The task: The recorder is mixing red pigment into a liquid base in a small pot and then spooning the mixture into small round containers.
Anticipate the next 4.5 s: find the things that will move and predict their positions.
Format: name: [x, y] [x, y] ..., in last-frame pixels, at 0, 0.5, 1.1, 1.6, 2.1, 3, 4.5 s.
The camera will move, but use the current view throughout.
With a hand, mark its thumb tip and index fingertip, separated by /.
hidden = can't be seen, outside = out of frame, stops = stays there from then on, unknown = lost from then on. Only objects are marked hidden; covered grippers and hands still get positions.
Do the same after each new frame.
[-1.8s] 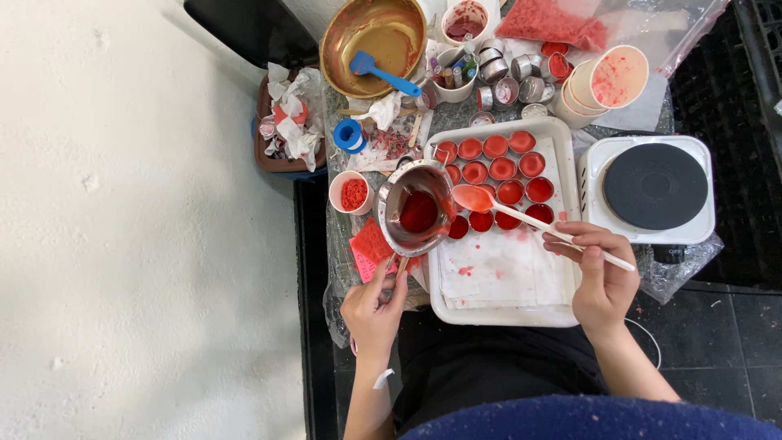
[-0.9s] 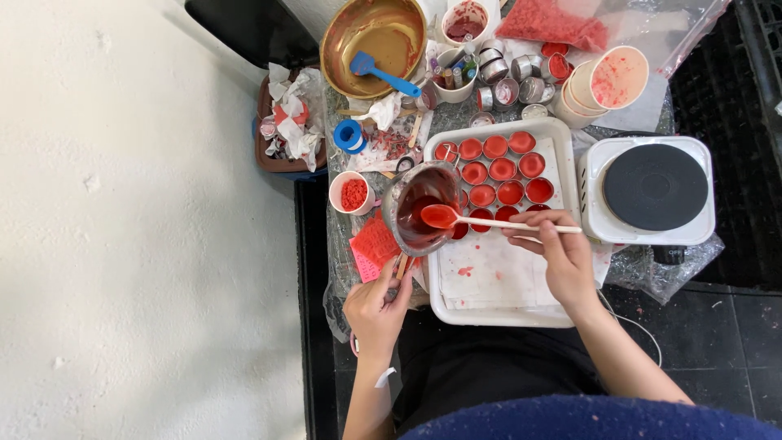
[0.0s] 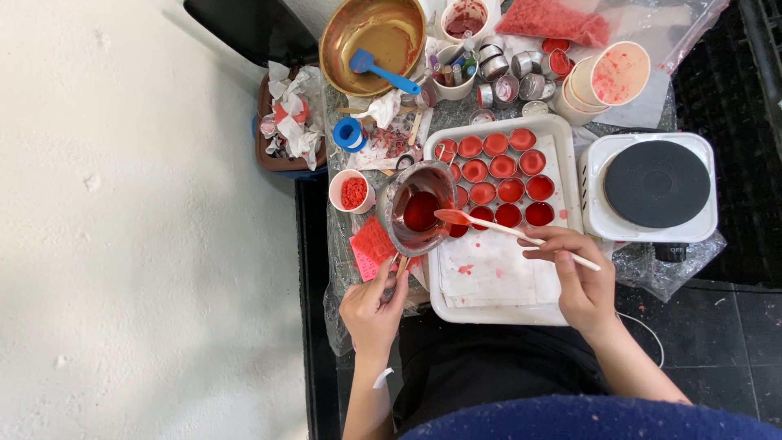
small steel melting pot: [417, 209] [430, 196] [450, 191] stops
long white plastic spoon: [513, 232] [521, 215] [510, 212] [536, 221] [537, 222] [545, 219] [527, 212]
left hand: [405, 274]/[391, 259] [414, 261]/[400, 245] [430, 256]/[418, 241] stops
right hand: [561, 248]/[544, 244] [568, 225]/[553, 221] [559, 211]/[543, 212] [584, 233]/[569, 229] [582, 239]/[565, 236] [596, 227]/[579, 223] [579, 212]/[562, 211]

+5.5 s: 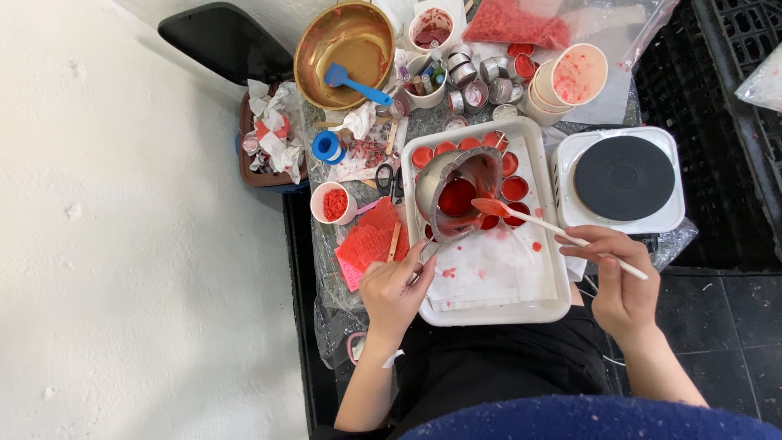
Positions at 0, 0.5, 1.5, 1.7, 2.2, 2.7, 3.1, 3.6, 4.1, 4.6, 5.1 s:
small steel melting pot: [458, 194] [462, 196] [457, 194] [457, 195] [449, 192] [429, 191] [426, 198] [431, 202] stops
long white plastic spoon: [555, 230] [523, 216] [559, 235] [558, 236] [549, 218] [498, 203] [498, 212] [524, 230] [499, 210] [515, 212] [529, 231]
left hand: [432, 258]/[423, 242] [435, 259]/[427, 243] [431, 258]/[421, 242] [431, 259]/[421, 241] [426, 258]/[415, 243] [409, 260]/[395, 244] [406, 263]/[395, 247] [411, 264]/[399, 250] stops
right hand: [606, 251]/[593, 243] [572, 219]/[556, 219] [612, 259]/[593, 253] [611, 262]/[593, 256] [605, 233]/[585, 228] [540, 215]/[526, 214] [549, 208]/[531, 212] [573, 244]/[555, 241] [539, 223]/[525, 224] [571, 211]/[550, 214] [578, 249]/[560, 246]

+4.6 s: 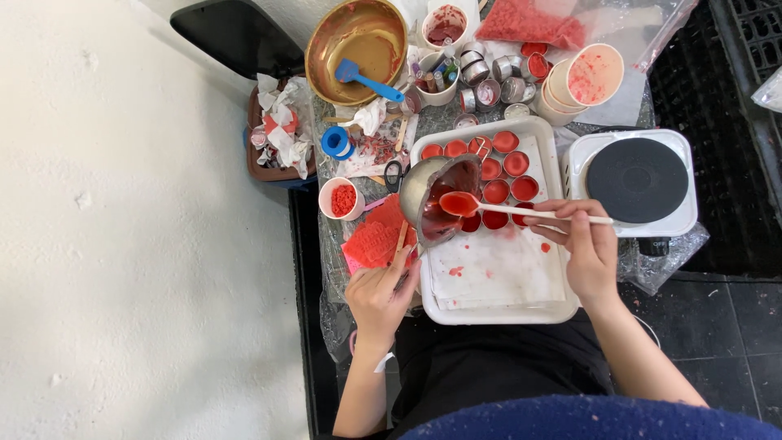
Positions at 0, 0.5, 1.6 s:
small steel melting pot: [440, 199] [439, 199] [478, 193]
long white plastic spoon: [523, 211] [538, 230] [566, 213]
left hand: [416, 260]/[407, 247] [417, 261]/[407, 248] [446, 257]/[440, 242]
right hand: [580, 211]/[559, 214] [587, 250]/[569, 246] [615, 236]/[599, 230]

